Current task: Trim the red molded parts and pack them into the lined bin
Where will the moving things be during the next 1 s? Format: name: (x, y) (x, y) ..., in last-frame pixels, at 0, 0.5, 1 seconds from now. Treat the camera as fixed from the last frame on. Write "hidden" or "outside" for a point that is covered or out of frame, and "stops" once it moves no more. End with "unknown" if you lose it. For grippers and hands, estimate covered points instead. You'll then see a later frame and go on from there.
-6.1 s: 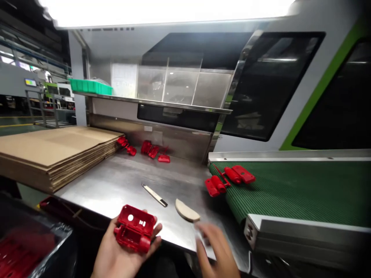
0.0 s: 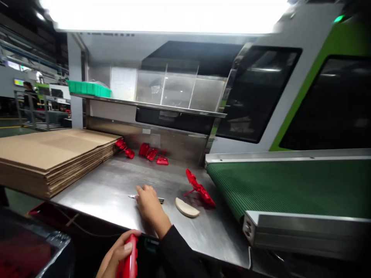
red molded plastic part: (130, 258) (117, 266) (100, 277)
slim metal utility knife: (147, 198) (140, 192) (140, 192)
beige half-round pad: (187, 208) (160, 231) outside

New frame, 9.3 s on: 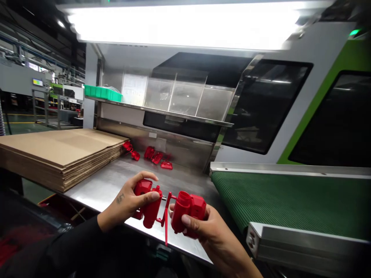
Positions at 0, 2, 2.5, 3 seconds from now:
red molded plastic part: (147, 202) hidden hidden (134, 264)
red molded plastic part: (188, 213) (155, 209) stops

